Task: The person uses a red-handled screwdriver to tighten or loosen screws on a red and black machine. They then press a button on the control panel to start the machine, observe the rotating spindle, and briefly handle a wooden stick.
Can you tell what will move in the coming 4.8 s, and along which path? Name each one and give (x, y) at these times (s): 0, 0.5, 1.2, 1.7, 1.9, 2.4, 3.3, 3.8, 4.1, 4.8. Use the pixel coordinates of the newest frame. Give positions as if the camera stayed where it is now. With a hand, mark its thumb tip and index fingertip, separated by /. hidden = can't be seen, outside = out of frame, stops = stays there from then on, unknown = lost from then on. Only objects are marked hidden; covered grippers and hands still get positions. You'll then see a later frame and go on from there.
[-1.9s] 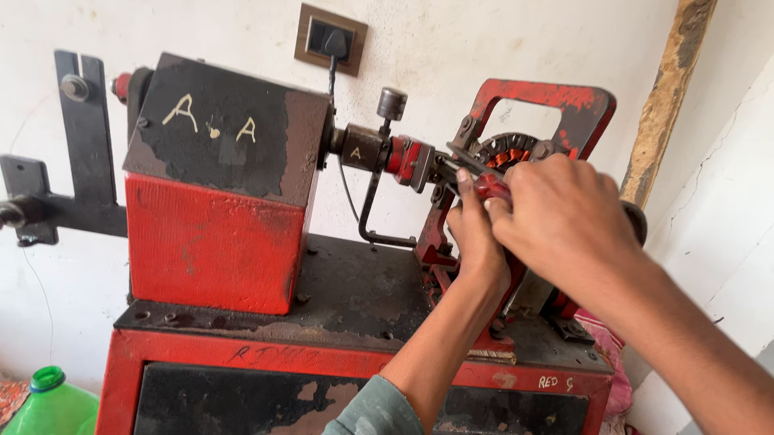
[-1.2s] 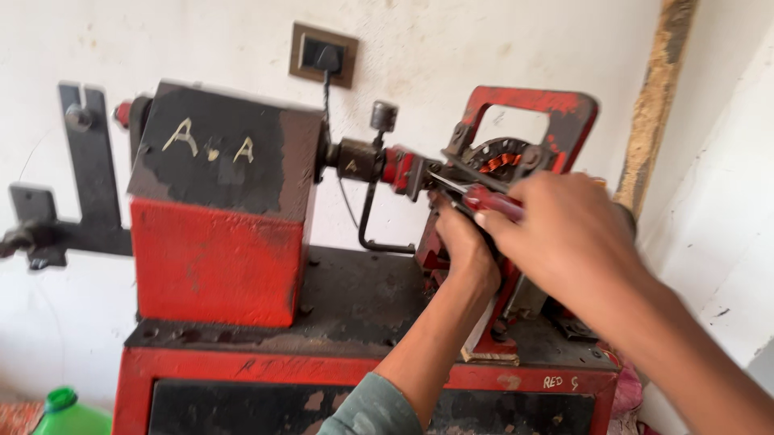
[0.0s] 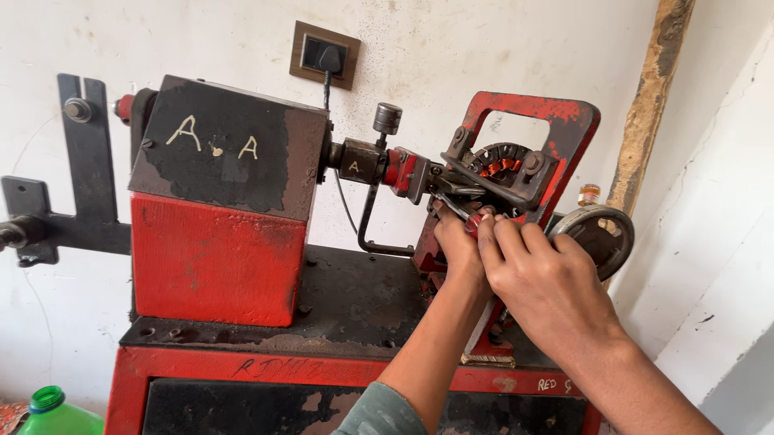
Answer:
red-handled screwdriver: (476, 225) (528, 212) (482, 185) (466, 178) (519, 90) (474, 161) (473, 184) (652, 148) hidden hidden
left hand: (437, 200)/(477, 211) (432, 190)/(473, 203) (449, 196)/(474, 208) (452, 193)/(480, 202) (448, 195)/(477, 207) (448, 193)/(478, 205) (446, 195)/(473, 208) (459, 189)/(483, 201) (507, 253)/(473, 237) (440, 195)/(443, 158)
right hand: (519, 255)/(500, 220) (546, 252)/(560, 233) (503, 197)/(500, 187) (480, 169)/(482, 175) (510, 140)/(514, 169) (482, 166)/(467, 146) (483, 198)/(468, 172) (650, 209)/(675, 182) (601, 263)/(643, 242) (489, 236)/(531, 213)

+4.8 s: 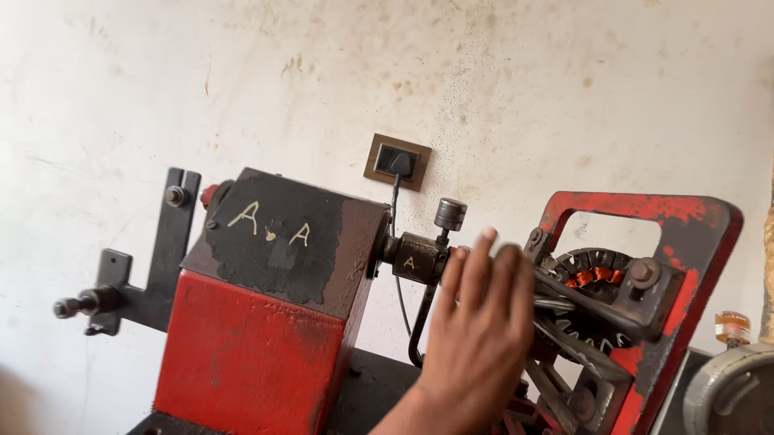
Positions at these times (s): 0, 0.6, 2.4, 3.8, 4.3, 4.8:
left hand: (511, 304)/(514, 257) (525, 314)/(485, 280) (446, 358)/(406, 327) (446, 207)/(456, 189) (458, 314)/(411, 286) (447, 303)/(412, 284)
right hand: (584, 368)/(646, 343) (628, 360)/(717, 333) unknown

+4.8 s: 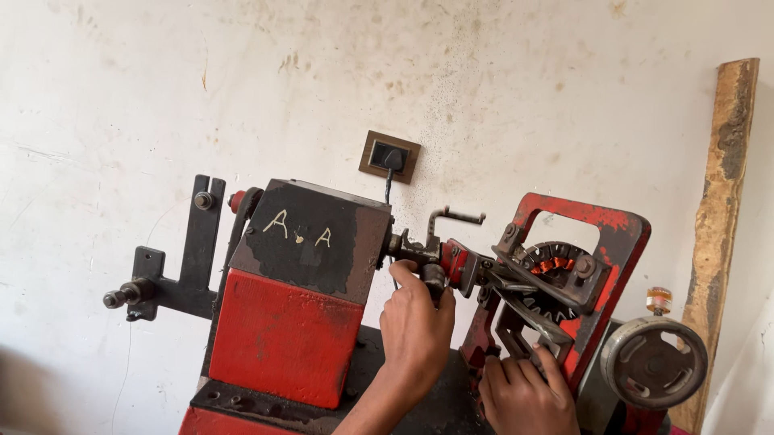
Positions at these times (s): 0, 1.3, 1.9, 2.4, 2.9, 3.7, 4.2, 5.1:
left hand: (442, 290)/(415, 276) (430, 258)/(429, 194) (436, 234)/(435, 217) (412, 315)/(410, 281) outside outside outside outside
right hand: (488, 376)/(495, 364) (496, 374)/(501, 365) (498, 378)/(504, 365) (490, 370)/(500, 361) outside outside outside outside

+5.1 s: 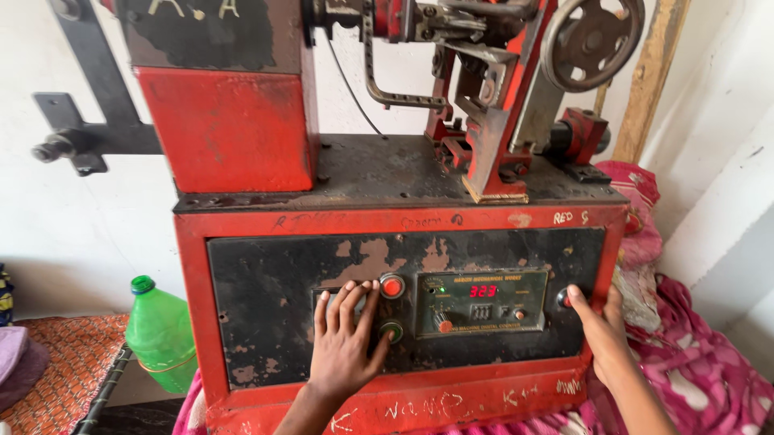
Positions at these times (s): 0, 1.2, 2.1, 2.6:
right hand: (572, 290)/(592, 279) (574, 254)/(620, 246) (577, 257)/(599, 249) (578, 256)/(597, 248)

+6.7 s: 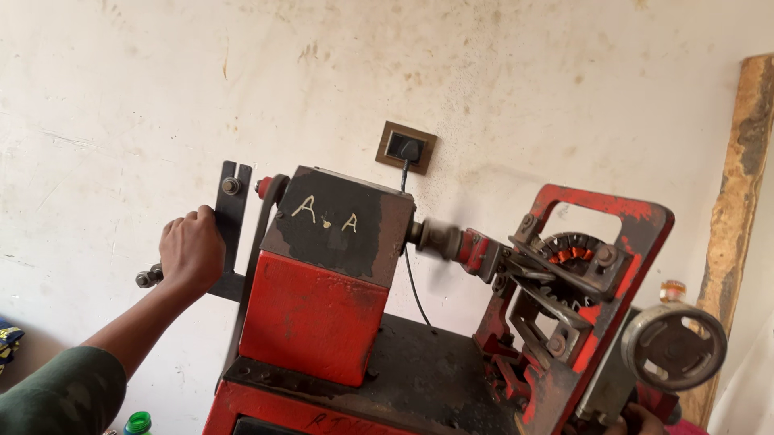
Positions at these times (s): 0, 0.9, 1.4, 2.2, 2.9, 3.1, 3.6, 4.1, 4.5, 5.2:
right hand: (620, 418)/(631, 410) (619, 306)/(661, 285) (622, 307)/(641, 292) (619, 309)/(636, 304) (622, 318)/(632, 315) (625, 320)/(631, 316) stops

